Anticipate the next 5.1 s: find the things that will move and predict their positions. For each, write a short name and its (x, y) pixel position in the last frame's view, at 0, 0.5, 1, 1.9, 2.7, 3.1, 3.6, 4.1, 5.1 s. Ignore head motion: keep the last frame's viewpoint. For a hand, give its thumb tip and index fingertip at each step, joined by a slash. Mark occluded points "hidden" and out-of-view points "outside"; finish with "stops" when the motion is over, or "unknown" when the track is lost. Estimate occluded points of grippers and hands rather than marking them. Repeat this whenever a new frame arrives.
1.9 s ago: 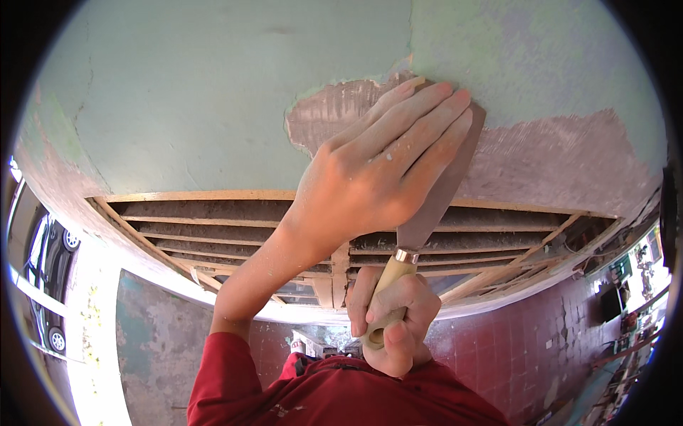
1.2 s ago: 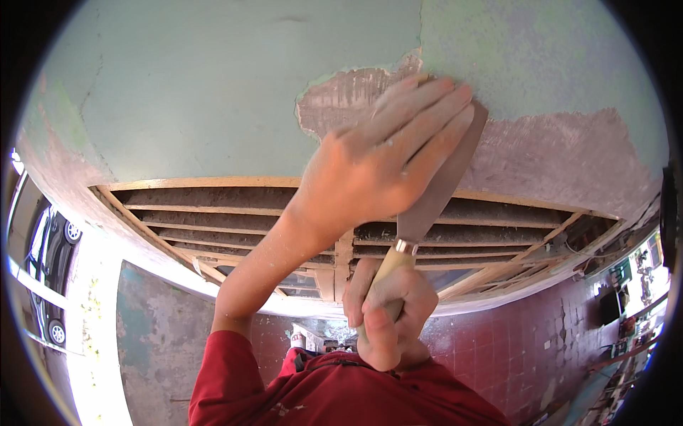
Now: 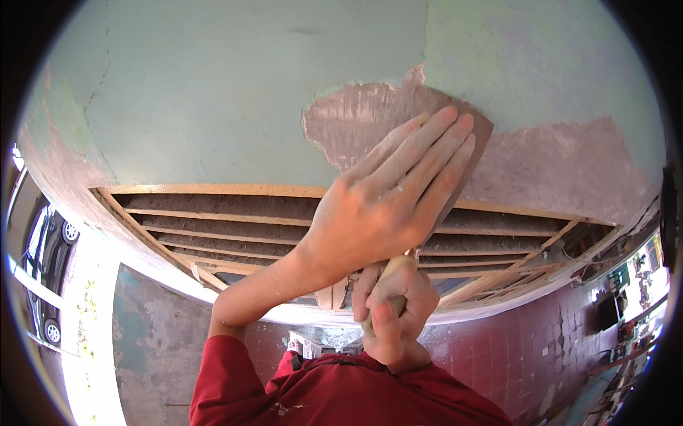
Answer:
metal paint scraper with wooden handle: (419, 227) (412, 230) (409, 242) (417, 239) (437, 227) (430, 229) (436, 215) (444, 225) (442, 209)
left hand: (429, 176)/(452, 138) (415, 168)/(441, 131) (416, 177)/(440, 140) (426, 180)/(459, 145) (440, 165)/(477, 130) (435, 175)/(461, 131) (438, 162)/(471, 122) (445, 157)/(471, 119) (444, 135)/(480, 100)
right hand: (375, 305)/(372, 301) (358, 326)/(365, 322) (352, 332)/(356, 326) (360, 321)/(362, 312) (382, 320)/(382, 308) (376, 319)/(379, 312) (373, 302)/(381, 300) (401, 323)/(392, 311) (370, 282)/(393, 293)

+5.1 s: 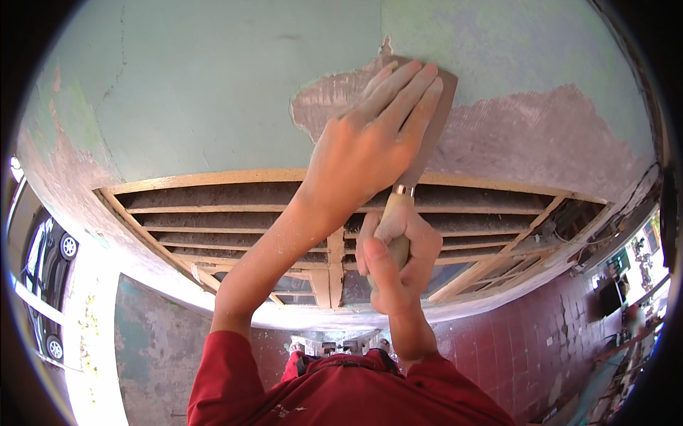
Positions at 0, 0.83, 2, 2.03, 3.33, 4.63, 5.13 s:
metal paint scraper with wooden handle: (411, 170) (422, 148) (400, 224) (400, 229) (451, 213) stops
left hand: (409, 112)/(434, 78) (415, 103)/(444, 65) (406, 181)/(425, 146) (404, 188)/(424, 155) (452, 174)/(467, 155) (477, 177)/(480, 156) (475, 179)/(480, 156)
right hand: (354, 240)/(376, 251) (392, 234)/(386, 241) (365, 284)/(367, 285) (365, 287)/(367, 288) (436, 295)/(416, 290) (394, 294)/(410, 294) (392, 290)/(409, 292)

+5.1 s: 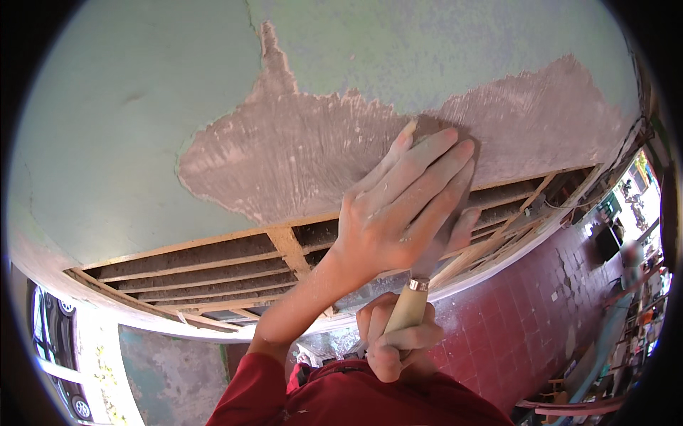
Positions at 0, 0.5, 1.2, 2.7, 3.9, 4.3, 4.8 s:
metal paint scraper with wooden handle: (428, 256) (419, 250) (389, 259) (388, 262) (376, 245) (365, 255) (375, 241)
left hand: (455, 201)/(458, 172) (448, 191)/(454, 154) (424, 194)/(412, 148) (428, 196)/(426, 151) (406, 175)/(403, 125) (404, 178)/(399, 129) (406, 170)/(400, 118)
right hand: (365, 349)/(386, 347) (361, 346)/(377, 341) (343, 359)/(354, 353) (329, 358)/(340, 354) (315, 356)/(328, 353) (315, 358)/(328, 355) (315, 368)/(329, 359)

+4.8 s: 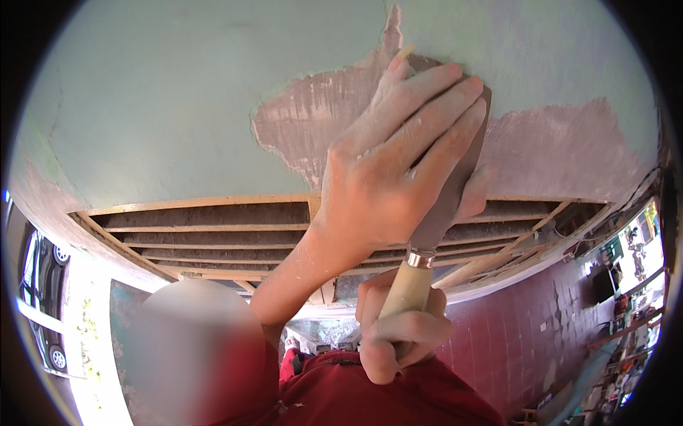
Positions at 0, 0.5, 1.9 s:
metal paint scraper with wooden handle: (431, 222) (414, 231) (428, 214)
right hand: (342, 344)/(356, 336) (337, 337)/(351, 332) (345, 317)/(361, 317)

